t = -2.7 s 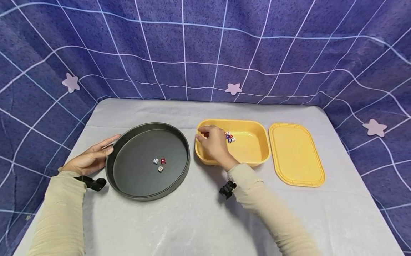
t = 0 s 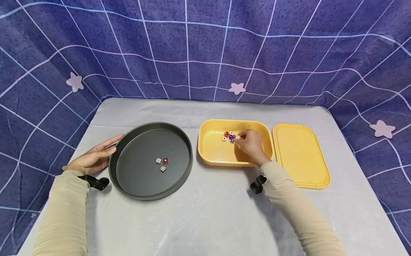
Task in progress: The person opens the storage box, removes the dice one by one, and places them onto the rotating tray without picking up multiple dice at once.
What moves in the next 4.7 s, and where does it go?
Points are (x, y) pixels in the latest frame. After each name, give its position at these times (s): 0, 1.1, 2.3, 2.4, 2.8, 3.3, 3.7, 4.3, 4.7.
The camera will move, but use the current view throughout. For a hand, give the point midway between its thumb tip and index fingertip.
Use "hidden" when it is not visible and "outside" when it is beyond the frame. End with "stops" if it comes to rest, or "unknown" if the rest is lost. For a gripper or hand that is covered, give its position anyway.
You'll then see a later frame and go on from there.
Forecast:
white die: (238, 137) (198, 138) (155, 167) (156, 167) (156, 167) (156, 171) stops
right hand: (234, 139) (192, 139) (151, 168) (152, 168) (151, 168) (150, 167) (166, 150) (212, 136) (228, 137)

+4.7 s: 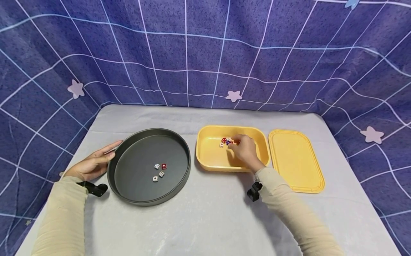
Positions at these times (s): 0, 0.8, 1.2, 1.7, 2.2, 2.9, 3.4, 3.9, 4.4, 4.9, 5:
blue die: hidden (229, 145) (229, 146) (231, 142) (208, 140) (163, 161) (155, 168) (153, 170) (157, 172) stops
right hand: (226, 142) (226, 148) (226, 148) (228, 144) (203, 142) (160, 161) (151, 170) (150, 170) (154, 161) (188, 141) (194, 139)

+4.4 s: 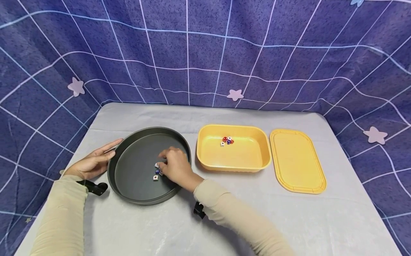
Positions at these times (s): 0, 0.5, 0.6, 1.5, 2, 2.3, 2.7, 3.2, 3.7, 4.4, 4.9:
red die: (232, 142) (232, 142) (232, 142) (232, 142) (233, 142) (233, 141) (233, 141) (233, 141) (228, 134) (175, 146) (153, 164)
right hand: (155, 160) (188, 140) (195, 138) (229, 139) (229, 142) (229, 143) (228, 143) (230, 143) (223, 136) (170, 148) (148, 166)

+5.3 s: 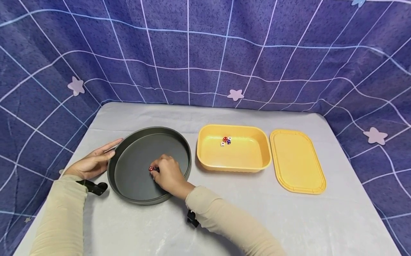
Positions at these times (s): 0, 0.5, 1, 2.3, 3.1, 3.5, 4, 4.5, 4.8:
red die: (151, 169) (150, 170) (141, 171) stops
right hand: (147, 170) (146, 170) (163, 146) (225, 141) (226, 144) (225, 144) (225, 143) (227, 143) (223, 139)

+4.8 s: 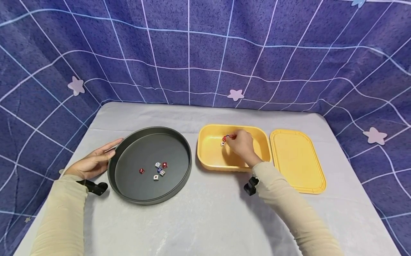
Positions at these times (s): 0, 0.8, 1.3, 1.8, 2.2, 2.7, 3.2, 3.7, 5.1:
blue die: (227, 136) (169, 150) (152, 163) (148, 169) (146, 170) (148, 175) stops
right hand: (223, 139) (165, 151) (148, 164) (144, 171) (143, 171) (164, 148) (201, 135) (218, 140) (219, 142)

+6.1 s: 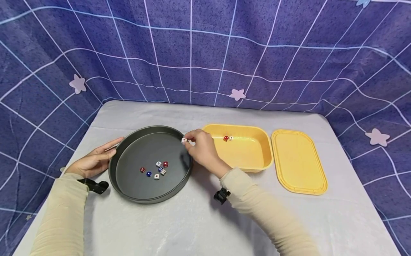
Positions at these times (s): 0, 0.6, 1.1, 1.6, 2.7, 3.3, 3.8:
white die: (184, 140) (157, 160) (154, 167) hidden (155, 171) stops
right hand: (179, 140) (153, 161) (148, 168) (149, 166) (215, 133) (226, 137) (227, 139)

